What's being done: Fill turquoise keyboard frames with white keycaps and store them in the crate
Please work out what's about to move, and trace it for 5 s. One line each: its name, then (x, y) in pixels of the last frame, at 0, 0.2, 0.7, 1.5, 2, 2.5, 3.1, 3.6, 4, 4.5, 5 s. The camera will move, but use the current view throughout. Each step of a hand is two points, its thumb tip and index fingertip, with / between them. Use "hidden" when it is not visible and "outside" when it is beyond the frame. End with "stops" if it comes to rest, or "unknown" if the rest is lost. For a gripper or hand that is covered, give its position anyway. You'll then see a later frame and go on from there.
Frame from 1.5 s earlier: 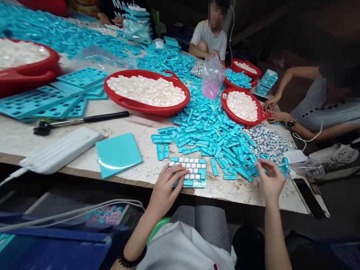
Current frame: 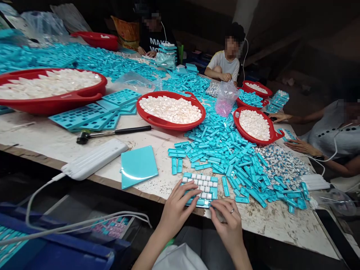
left hand: (196, 197)/(201, 193) (195, 196)/(202, 193) (194, 197)/(202, 193) (195, 197)/(202, 193) (195, 197)/(202, 193) (195, 197)/(202, 194) (194, 198)/(202, 194) (195, 199)/(202, 193) (195, 199)/(199, 194) (195, 198)/(188, 205) (195, 199)/(192, 202)
right hand: (216, 208)/(211, 205) (215, 207)/(212, 202) (212, 207)/(209, 203) (213, 205)/(208, 202) (212, 205)/(209, 205) (235, 179)/(234, 175) (223, 173)/(221, 171) (236, 171)/(232, 168) (235, 159)/(228, 151) (236, 152)/(231, 146) (232, 147)/(228, 143)

